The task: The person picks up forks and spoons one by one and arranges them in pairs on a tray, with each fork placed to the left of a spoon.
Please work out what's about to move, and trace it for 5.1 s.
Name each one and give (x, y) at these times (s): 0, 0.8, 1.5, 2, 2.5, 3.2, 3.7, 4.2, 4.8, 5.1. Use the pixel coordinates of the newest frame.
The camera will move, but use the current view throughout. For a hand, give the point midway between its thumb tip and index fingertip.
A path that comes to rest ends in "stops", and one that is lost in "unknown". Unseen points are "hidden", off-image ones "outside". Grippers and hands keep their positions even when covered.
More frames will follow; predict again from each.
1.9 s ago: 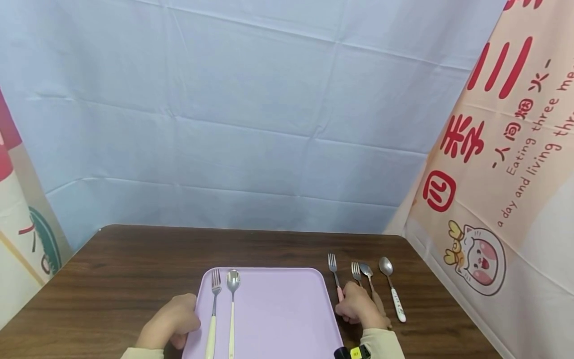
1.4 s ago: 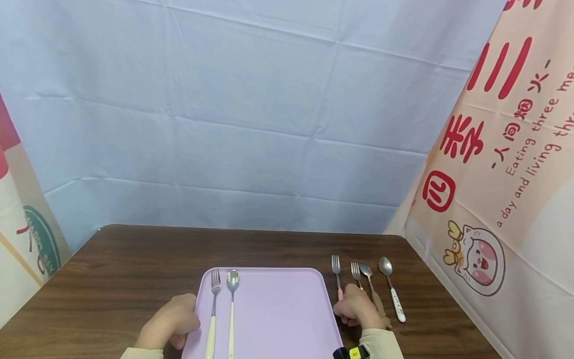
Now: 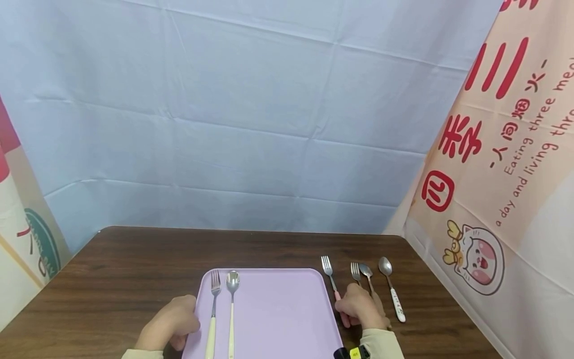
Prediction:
pink-handled fork: (335, 289) (333, 286) (330, 283) (302, 288) (281, 293) (260, 305) (257, 311) stops
right hand: (350, 312) (346, 310) (343, 306) (317, 311) (295, 314) (274, 327) (270, 332) (265, 334) stops

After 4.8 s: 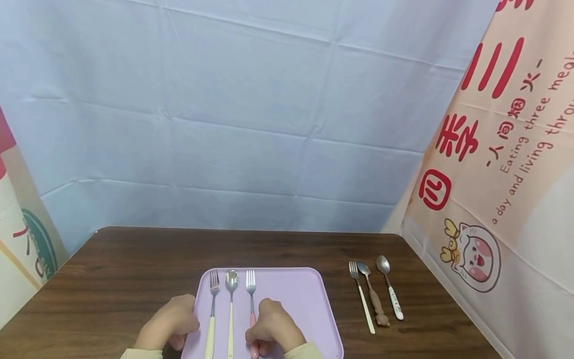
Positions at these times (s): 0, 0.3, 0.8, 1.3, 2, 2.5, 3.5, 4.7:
right hand: (264, 335) (264, 335) (267, 321) (267, 319) (287, 313) (311, 304) (347, 302) (378, 306)

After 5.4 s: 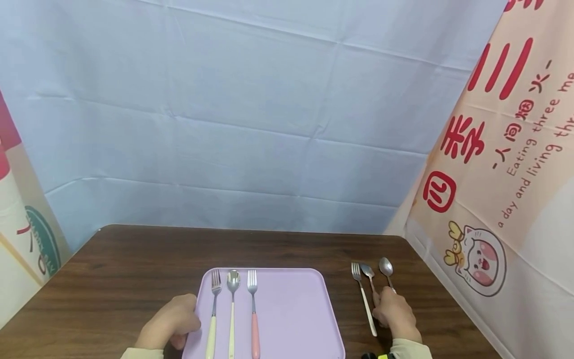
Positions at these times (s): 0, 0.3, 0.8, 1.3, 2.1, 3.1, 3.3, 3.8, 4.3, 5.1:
brown bear-handled spoon: (375, 294) (375, 294) (375, 293) (374, 293) hidden (355, 286) (353, 283) (348, 284) (348, 283) (337, 282)

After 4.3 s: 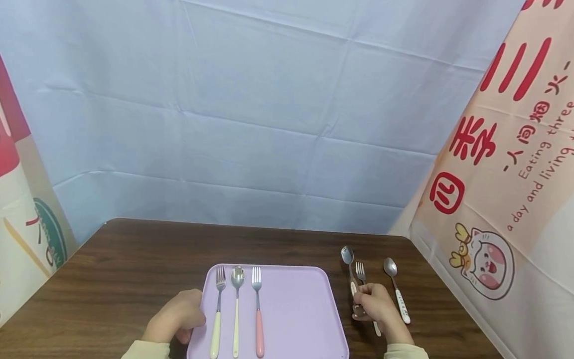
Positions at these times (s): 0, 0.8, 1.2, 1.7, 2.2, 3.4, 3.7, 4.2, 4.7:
brown bear-handled spoon: (353, 283) (343, 282) (339, 284) (321, 289) (310, 296) (280, 304) stops
right hand: (362, 295) (357, 298) (350, 299) (333, 308) (319, 317) (290, 324) stops

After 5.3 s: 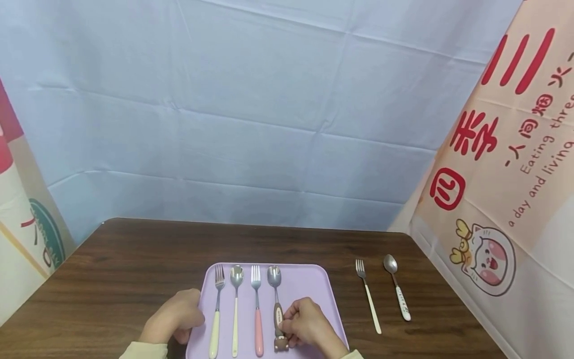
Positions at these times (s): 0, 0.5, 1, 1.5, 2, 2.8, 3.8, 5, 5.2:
right hand: (289, 325) (292, 320) (290, 325) (294, 320) (318, 309) (357, 300) (380, 308) (384, 316) (384, 317)

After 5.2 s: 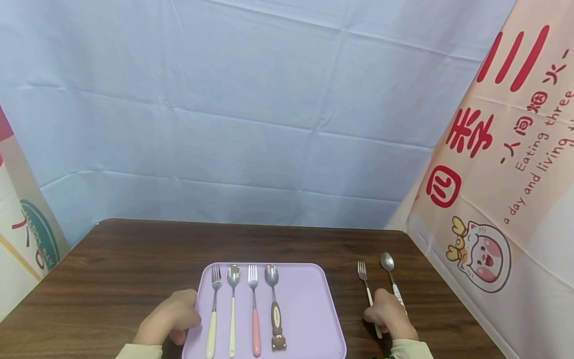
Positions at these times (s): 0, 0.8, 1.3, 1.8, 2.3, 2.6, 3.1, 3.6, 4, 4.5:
slim white-handled fork: (370, 295) (370, 289) (357, 291) (341, 293) (322, 296) (316, 303) (308, 307) (306, 309) (302, 309) (299, 307)
right hand: (381, 315) (383, 311) (368, 312) (354, 316) (338, 319) (330, 322) (323, 327) (320, 330) (314, 331) (310, 326)

